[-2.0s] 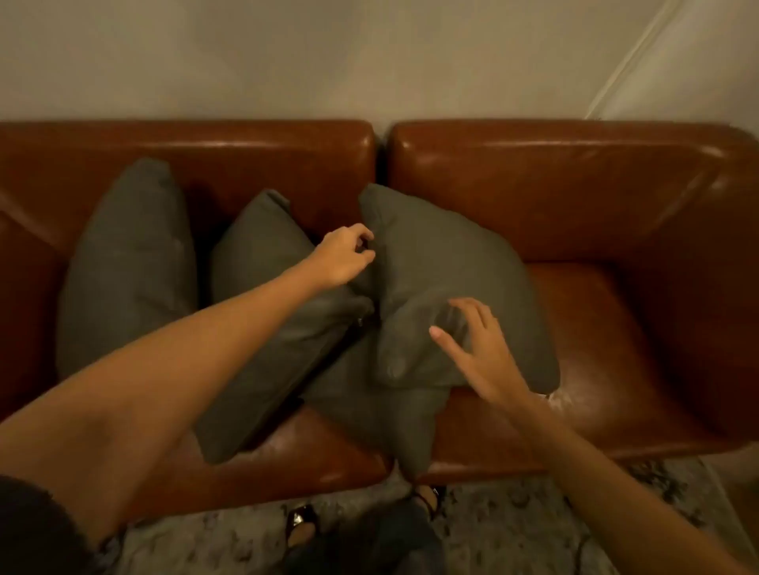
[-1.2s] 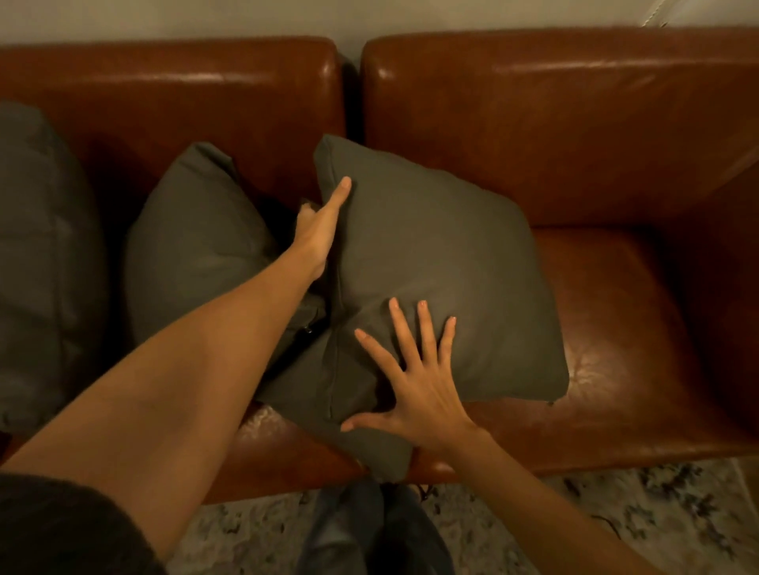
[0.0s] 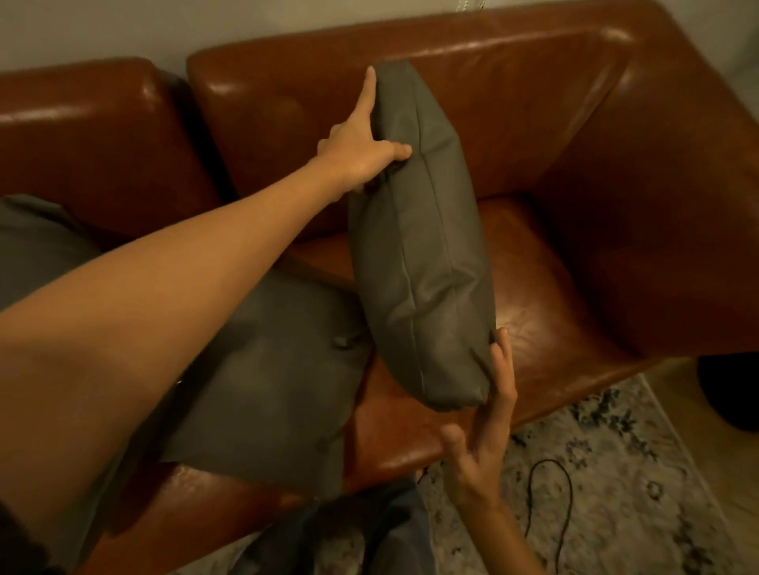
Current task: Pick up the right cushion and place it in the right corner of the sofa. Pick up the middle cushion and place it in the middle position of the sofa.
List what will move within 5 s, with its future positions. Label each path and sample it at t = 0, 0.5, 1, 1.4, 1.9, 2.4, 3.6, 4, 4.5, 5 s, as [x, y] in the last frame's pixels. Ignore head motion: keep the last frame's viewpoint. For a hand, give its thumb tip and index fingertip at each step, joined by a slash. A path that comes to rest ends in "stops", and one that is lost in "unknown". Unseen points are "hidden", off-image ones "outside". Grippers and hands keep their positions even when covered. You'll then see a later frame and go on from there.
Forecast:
dark gray square cushion: [421, 243] [466, 240] [499, 245] [542, 245] [626, 225] [660, 271] [636, 284] [544, 303] stops
left hand: [412, 146]/[369, 62] [493, 100]/[435, 67] [558, 106]/[528, 86] [623, 91]/[596, 81] [719, 72]/[679, 57] outside/[713, 82] [714, 139]/[689, 126] [518, 144]/[517, 150] [143, 282]/[158, 273] [76, 393]/[36, 335]
right hand: [449, 402]/[489, 335] [534, 338]/[569, 320] [612, 307]/[640, 316] [714, 287]/[725, 294] outside outside outside [675, 194]/[658, 198] [284, 272]/[282, 283] [100, 353]/[129, 327]

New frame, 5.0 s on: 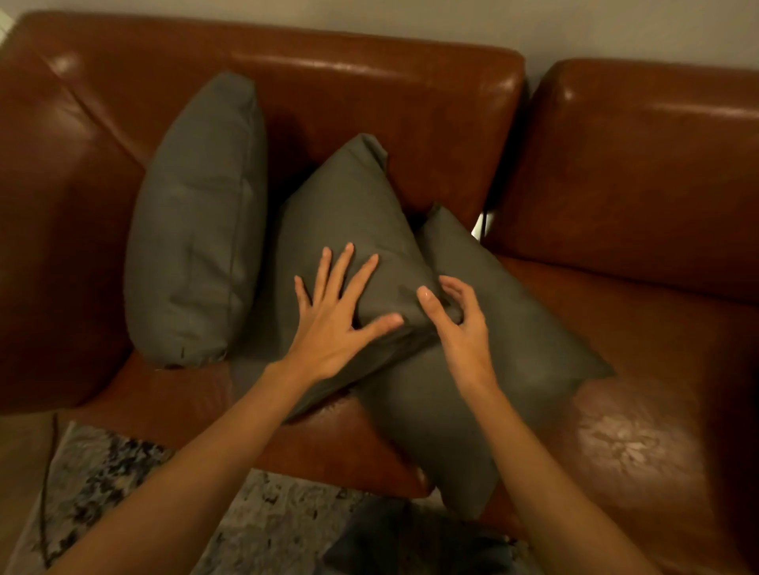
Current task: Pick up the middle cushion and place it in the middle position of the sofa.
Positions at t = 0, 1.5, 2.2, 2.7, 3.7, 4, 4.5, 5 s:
dark gray square cushion: [492, 356] [484, 374] [499, 341] [542, 263] [649, 272] [708, 283] [704, 287] [683, 279]
left hand: [398, 316]/[376, 254] [479, 223]/[452, 205] [466, 182]/[413, 171] [454, 135]/[428, 132] [652, 150]/[607, 158] [755, 156]/[707, 155] [755, 166]/[684, 161] [501, 177]/[504, 178]
right hand: [421, 293]/[432, 279] [590, 349]/[594, 367] [666, 312]/[643, 316] outside/[736, 224] outside outside outside [628, 225]/[623, 211]

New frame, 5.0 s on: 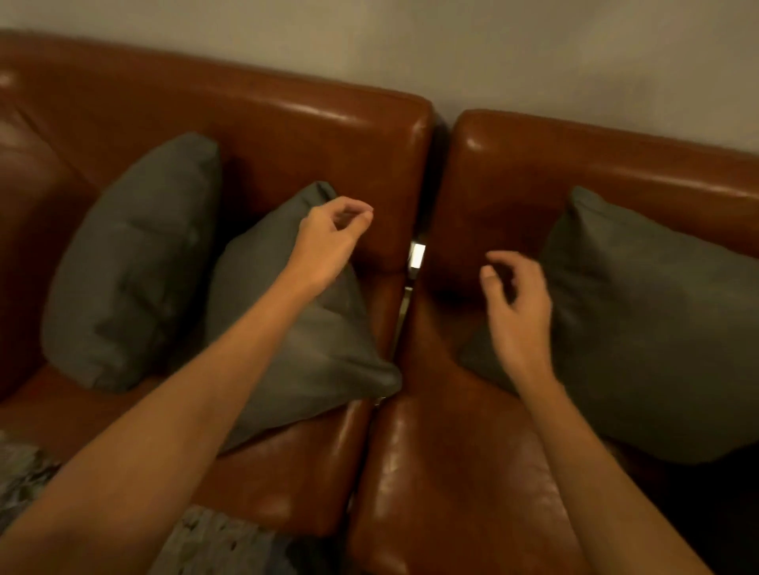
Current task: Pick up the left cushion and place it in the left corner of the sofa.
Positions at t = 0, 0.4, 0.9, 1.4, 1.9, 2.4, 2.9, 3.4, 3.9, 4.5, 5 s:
dark gray square cushion: [296, 332] [296, 332] [298, 324] [312, 282] [348, 247] [351, 249] [383, 233] stops
dark gray square cushion: [133, 261] [133, 261] [133, 261] [133, 261] [133, 261] [133, 261] [133, 261] [133, 261] outside outside outside
left hand: [368, 215]/[375, 216] [299, 223]/[295, 217] [319, 210]/[300, 202] [257, 151]/[248, 154] [212, 134]/[214, 146] [191, 143]/[199, 146] [185, 300]/[144, 248] [107, 278]/[42, 208] outside outside outside
right hand: [489, 272]/[488, 258] [349, 322]/[373, 330] [384, 340]/[388, 347] [408, 245]/[408, 246] [415, 137]/[420, 143] [407, 133]/[433, 130] [210, 246]/[203, 237] [134, 224]/[177, 213] outside/[81, 152] outside/[36, 132] outside

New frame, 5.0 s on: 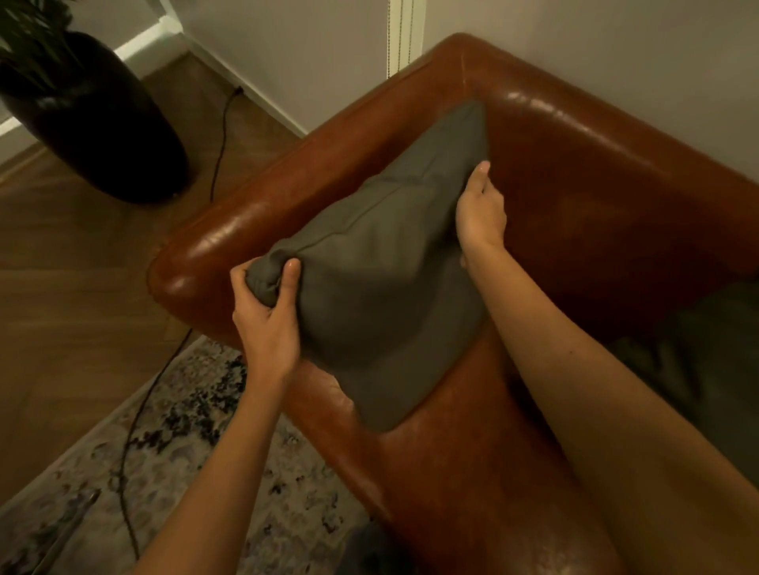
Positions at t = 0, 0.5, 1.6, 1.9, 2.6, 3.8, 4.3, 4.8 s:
dark gray square cushion: [385, 267] [365, 258] [348, 297] [357, 317] [343, 260] [356, 277] [355, 238] [344, 250]
left hand: [293, 257]/[274, 258] [253, 244]/[248, 245] [225, 298]/[164, 289] [339, 311]/[335, 276] [361, 282]/[361, 228] [394, 223]/[355, 185] [345, 208]/[285, 139] [309, 313]/[236, 258]
right hand: [483, 163]/[484, 165] [439, 149]/[461, 159] [465, 295]/[466, 281] [494, 358]/[485, 352] [418, 293]/[444, 299] [448, 338]/[438, 350] [478, 288]/[470, 288] [486, 224]/[484, 218]

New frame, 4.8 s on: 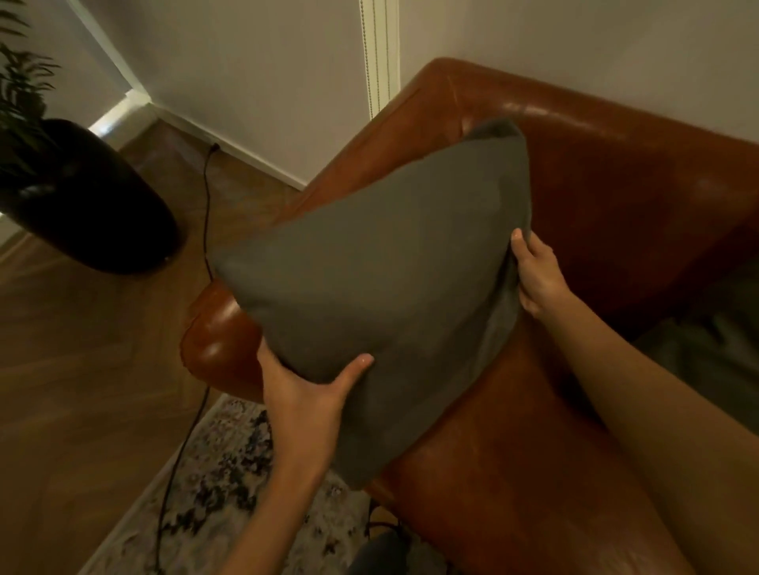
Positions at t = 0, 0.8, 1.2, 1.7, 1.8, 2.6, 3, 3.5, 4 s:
dark gray square cushion: [391, 285] [399, 321] [398, 318] [410, 285] [415, 285] [394, 266] [390, 271] [412, 283] [413, 272]
left hand: [373, 357]/[281, 313] [338, 313]/[223, 285] [375, 312]/[324, 287] [401, 278]/[342, 246] [406, 278]/[363, 226] [414, 280]/[394, 233] [413, 278]/[390, 231] [423, 273]/[405, 203] [431, 284]/[414, 212]
right hand: [514, 231]/[507, 226] [493, 234]/[503, 220] [477, 234]/[480, 227] [492, 207]/[501, 196] [486, 213]/[504, 194] [434, 217]/[456, 194] [424, 216]/[441, 192] [468, 298]/[489, 288] [452, 294]/[474, 286]

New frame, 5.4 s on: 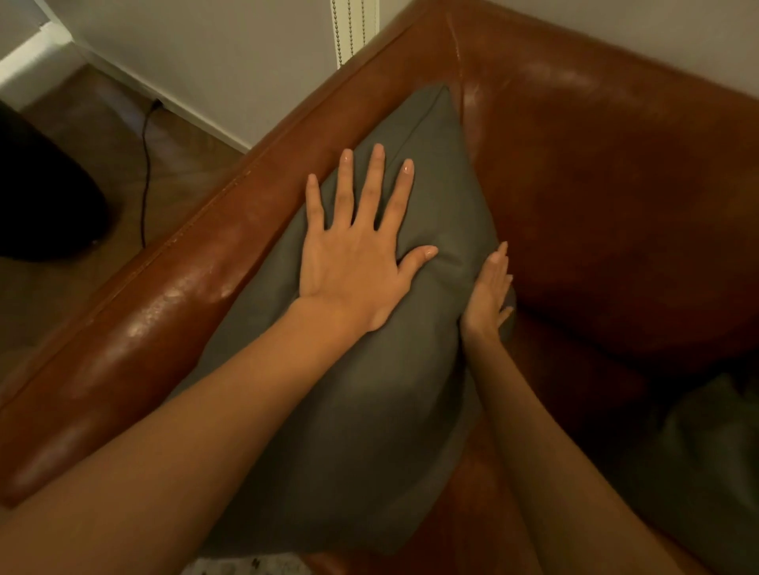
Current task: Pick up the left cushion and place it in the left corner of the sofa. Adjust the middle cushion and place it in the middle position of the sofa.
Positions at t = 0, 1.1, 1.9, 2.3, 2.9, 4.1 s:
dark gray square cushion: [700, 462] [700, 462] [700, 462] [700, 462] [700, 462] outside
dark gray square cushion: [368, 332] [375, 331] [383, 380] [374, 393] [387, 395] [676, 465]
left hand: [436, 241]/[404, 156] [477, 290]/[491, 231] [368, 437]/[384, 364] [375, 441]/[389, 365] [359, 459]/[360, 365] outside
right hand: [495, 257]/[507, 244] [476, 314]/[495, 304] [394, 399]/[437, 371] [416, 422]/[458, 391] [428, 470]/[442, 430] outside

